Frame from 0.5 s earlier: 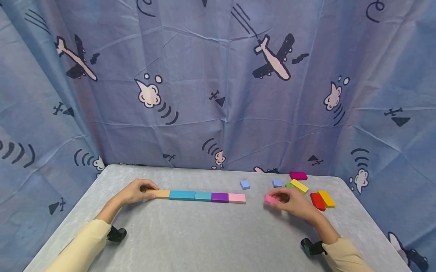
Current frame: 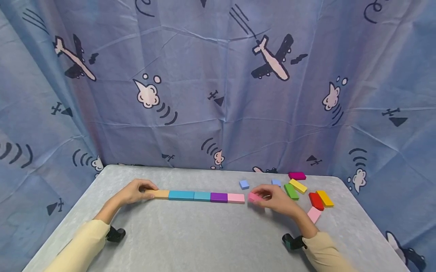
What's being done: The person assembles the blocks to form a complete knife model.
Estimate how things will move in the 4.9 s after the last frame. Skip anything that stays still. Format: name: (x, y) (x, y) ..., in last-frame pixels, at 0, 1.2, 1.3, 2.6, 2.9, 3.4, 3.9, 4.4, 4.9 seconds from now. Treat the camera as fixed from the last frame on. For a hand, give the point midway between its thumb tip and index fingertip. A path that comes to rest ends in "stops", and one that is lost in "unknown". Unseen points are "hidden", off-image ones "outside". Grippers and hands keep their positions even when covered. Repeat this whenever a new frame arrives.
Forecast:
bright pink rectangular block: (256, 199) (217, 198) (214, 199) (201, 203) stops
right hand: (259, 198) (220, 198) (217, 199) (204, 202) (204, 203) (204, 202) (208, 196) (245, 194) (279, 197)

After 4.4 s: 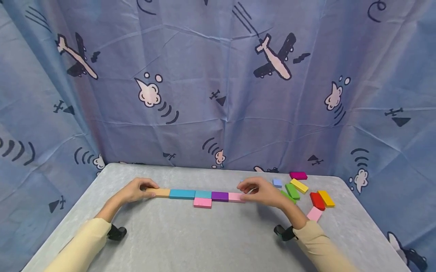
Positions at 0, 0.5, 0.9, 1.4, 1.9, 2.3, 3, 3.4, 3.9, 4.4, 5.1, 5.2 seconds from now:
green rectangular block: (287, 197) (287, 197) (287, 197) (287, 197) (285, 198) (285, 198) (284, 198) (282, 198) (266, 193) (242, 190) (207, 195) (203, 195)
right hand: (246, 193) (280, 197) (292, 199) (293, 198) (289, 198) (289, 198) (289, 199) (286, 198) (271, 192) (246, 190) (211, 194) (208, 195)

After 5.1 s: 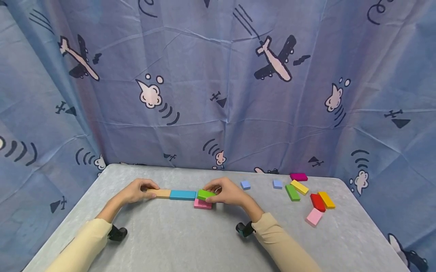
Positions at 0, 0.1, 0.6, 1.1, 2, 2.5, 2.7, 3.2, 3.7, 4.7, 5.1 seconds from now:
green rectangular block: (207, 196) (203, 196) (189, 198) (186, 199) stops
right hand: (212, 195) (208, 196) (195, 198) (192, 199) (191, 200) (191, 201) (191, 201) (192, 201) (200, 194) (275, 201) (296, 207)

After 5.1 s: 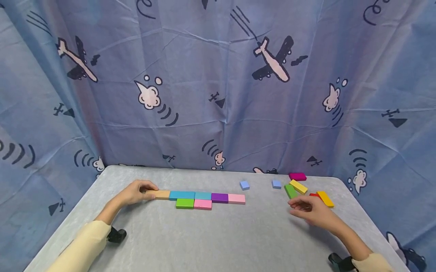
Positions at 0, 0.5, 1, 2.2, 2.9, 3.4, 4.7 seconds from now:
light pink rectangular block: (313, 217) (313, 217) (313, 216) (310, 216) (295, 214) (284, 213) (238, 205)
right hand: (296, 207) (314, 211) (319, 212) (312, 215) (298, 210) (284, 213) (242, 206)

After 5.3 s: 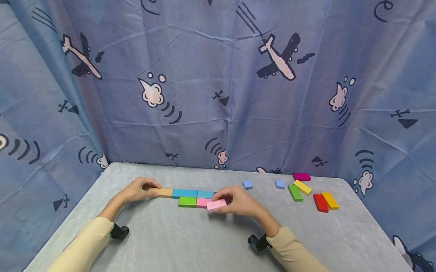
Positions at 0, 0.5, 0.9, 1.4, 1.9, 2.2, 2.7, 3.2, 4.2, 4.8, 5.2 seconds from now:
light pink rectangular block: (217, 206) (203, 203) (192, 205) (186, 205) (186, 207) stops
right hand: (220, 206) (207, 204) (197, 206) (192, 207) (191, 209) (191, 210) (191, 209) (191, 209) (229, 205) (280, 203) (300, 195)

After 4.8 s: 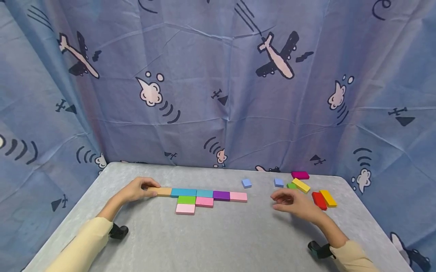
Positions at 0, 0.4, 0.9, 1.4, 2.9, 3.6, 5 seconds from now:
green rectangular block: (292, 187) (292, 187) (294, 191) (294, 192) (287, 200) (272, 201) (223, 204)
right hand: (279, 201) (299, 193) (300, 191) (299, 192) (292, 199) (274, 199) (229, 204)

